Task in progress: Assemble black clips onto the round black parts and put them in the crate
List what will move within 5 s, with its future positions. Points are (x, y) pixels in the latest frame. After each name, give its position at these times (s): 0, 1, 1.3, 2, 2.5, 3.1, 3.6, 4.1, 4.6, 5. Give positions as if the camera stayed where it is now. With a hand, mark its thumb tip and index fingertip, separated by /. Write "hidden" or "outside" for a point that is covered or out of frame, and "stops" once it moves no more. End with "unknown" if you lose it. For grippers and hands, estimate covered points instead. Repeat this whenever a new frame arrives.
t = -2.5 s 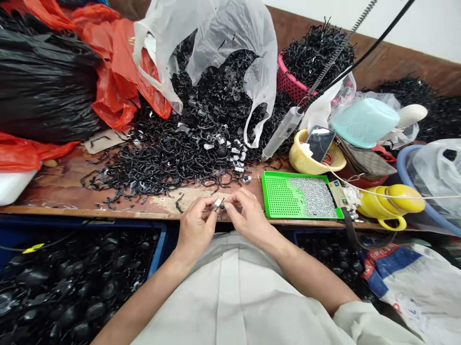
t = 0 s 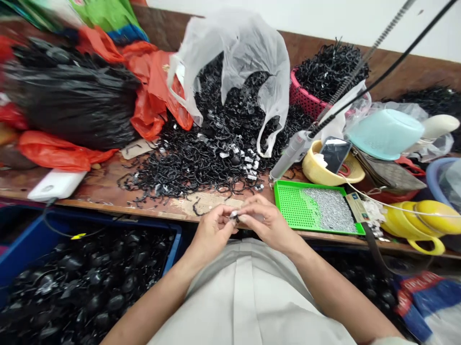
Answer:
round black plastic shell: hidden hidden hidden (220, 174) (215, 185) (225, 230) (150, 216) (178, 170) (176, 191) (200, 199)
small white and metal component: (234, 216) (235, 220) (250, 216) (228, 172) (230, 187) (225, 220) hidden hidden hidden hidden
left hand: (238, 223)/(239, 215) (231, 214)/(231, 209) (202, 142)/(205, 139) (219, 177)/(219, 170) (222, 191)/(220, 179) (231, 222)/(227, 222) (151, 211)/(148, 208) (182, 171)/(180, 164) (175, 188)/(173, 183) (203, 198)/(200, 193)
right hand: (242, 219)/(238, 216) (236, 227)/(234, 219) (253, 223)/(252, 214) (228, 177)/(230, 173) (230, 194)/(231, 184) (227, 231)/(223, 217) (189, 216)/(196, 215) (194, 213)/(192, 214) (200, 204)/(201, 206) (207, 197)/(207, 194)

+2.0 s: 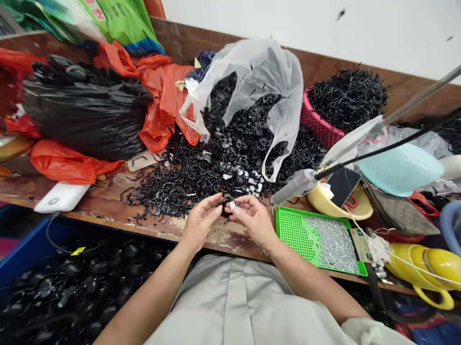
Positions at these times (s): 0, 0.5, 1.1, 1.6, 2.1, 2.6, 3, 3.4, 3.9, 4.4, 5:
round black plastic shell: (224, 204) (218, 214) (225, 265) (152, 243) (183, 191) (178, 219) (202, 227) (218, 230) (234, 231) (223, 232) (223, 224)
small white and metal component: (233, 205) (233, 218) (226, 252) hidden hidden hidden hidden hidden hidden hidden hidden
left hand: (223, 209)/(223, 198) (224, 222)/(224, 206) (231, 257)/(228, 254) (153, 239)/(151, 233) (187, 192)/(185, 185) (178, 217)/(176, 208) (205, 227)/(202, 219) (222, 226)/(215, 221) (237, 232)/(237, 228) (225, 229)/(221, 222) (225, 218)/(220, 213)
right hand: (232, 212)/(234, 204) (233, 227)/(234, 214) (227, 266)/(224, 248) (190, 241)/(197, 239) (195, 238)/(193, 237) (201, 227)/(202, 229) (209, 226)/(210, 222) (228, 241)/(222, 222) (248, 215)/(247, 214) (244, 226)/(240, 226) (236, 219)/(236, 216)

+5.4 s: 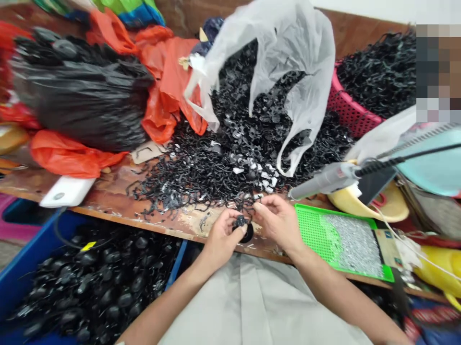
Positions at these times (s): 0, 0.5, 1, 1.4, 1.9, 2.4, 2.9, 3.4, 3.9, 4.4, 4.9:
round black plastic shell: (244, 230) (248, 232) (254, 235) (236, 238) (225, 230) (220, 213) (242, 223) (243, 221) (243, 223) (228, 227) (226, 231)
left hand: (247, 227)/(243, 221) (252, 226)/(246, 220) (252, 224)/(251, 225) (237, 227)/(240, 224) (222, 216)/(223, 218) (214, 206)/(218, 203) (234, 214)/(237, 212) (236, 208)/(238, 210) (239, 209)/(236, 212) (226, 208)/(227, 213) (222, 214)/(223, 219)
right hand: (255, 206)/(258, 208) (250, 216)/(261, 225) (258, 219)/(267, 229) (253, 226)/(257, 229) (195, 158)/(196, 160) (248, 198)/(253, 204) (253, 211)/(258, 218) (260, 207)/(257, 214) (253, 214)/(252, 218) (249, 214)/(243, 206) (220, 185)/(209, 179)

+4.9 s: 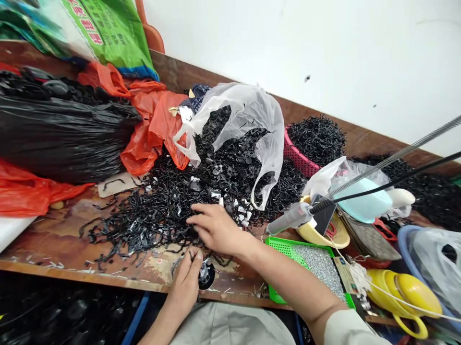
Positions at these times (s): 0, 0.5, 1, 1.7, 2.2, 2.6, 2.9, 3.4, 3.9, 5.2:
round black plastic shell: (205, 275) (207, 276) (218, 269) (213, 262) (225, 267) (232, 270) (229, 266) (226, 265) (225, 266) (226, 253)
black plastic clip cover: hidden hidden hidden (245, 248) (249, 247) (234, 260) (229, 259) (228, 259) (226, 259) (229, 251)
left hand: (202, 254)/(202, 261) (204, 255)/(205, 264) (217, 250)/(217, 256) (213, 243)/(212, 247) (213, 241)/(226, 251) (221, 246)/(233, 255) (234, 267)/(231, 254) (231, 271)/(228, 251) (232, 272)/(234, 257) (226, 264)/(227, 233)
right hand: (202, 222)/(192, 216) (233, 191)/(229, 183) (249, 255)/(244, 247) (252, 253)/(250, 239) (247, 258)/(248, 237) (232, 286)/(226, 252) (233, 282)/(228, 246) (245, 269)/(241, 259) (235, 265)/(231, 255) (244, 269)/(239, 259)

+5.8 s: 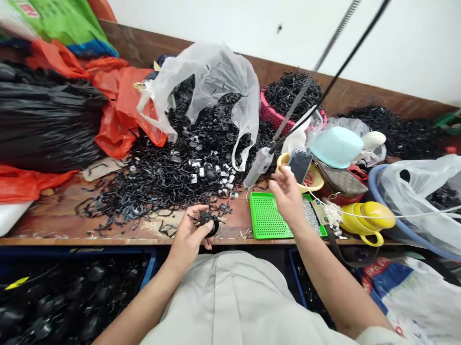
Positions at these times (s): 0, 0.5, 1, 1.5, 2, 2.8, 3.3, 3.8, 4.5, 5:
grey electric screwdriver: (259, 167) (301, 153) (306, 172) (323, 174) (320, 177) (316, 181) (318, 181) (312, 177) (311, 186) (316, 183)
round black plastic shell: (210, 224) (250, 213) (252, 211) (250, 212) (249, 212) (255, 220) (256, 222) (255, 223) stops
black plastic clip cover: (206, 219) (246, 208) (248, 206) (246, 207) (246, 208) (254, 217) hidden hidden hidden hidden
left hand: (215, 223)/(209, 211) (255, 209)/(246, 207) (255, 207)/(246, 206) (255, 207)/(246, 207) (255, 207)/(246, 208) (255, 209)/(252, 213) stops
right hand: (270, 184)/(277, 168) (277, 174)/(280, 164) (284, 178)/(285, 175) (289, 180)/(291, 175) unknown

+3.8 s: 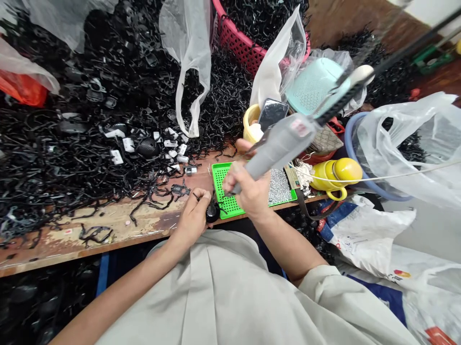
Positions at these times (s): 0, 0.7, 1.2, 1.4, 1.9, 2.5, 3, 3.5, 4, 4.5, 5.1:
grey electric screwdriver: (278, 149) (276, 160) (283, 161) (275, 156) (270, 157) (269, 156) (291, 152) (301, 156) (264, 156) (294, 157) (291, 159)
round black plastic shell: (212, 211) (212, 211) (207, 213) (209, 217) (209, 220) (212, 214) (209, 203) stops
left hand: (212, 195)/(208, 201) (213, 196)/(209, 200) (209, 197)/(209, 203) (208, 201)/(209, 206) (207, 202)/(210, 207) (210, 196)/(209, 201) (223, 204)/(210, 195) (224, 212)/(210, 199) (219, 216)/(212, 199) (220, 211)/(210, 201) (221, 211)/(209, 201)
right hand: (234, 166)/(237, 151) (239, 169)/(245, 156) (234, 174)/(233, 163) (231, 172)/(229, 161) (224, 174)/(227, 161) (230, 172)/(233, 158) (260, 160)/(265, 156) (264, 162)/(266, 160) (220, 174)/(221, 158) (260, 163)/(265, 165) (260, 165)/(263, 166)

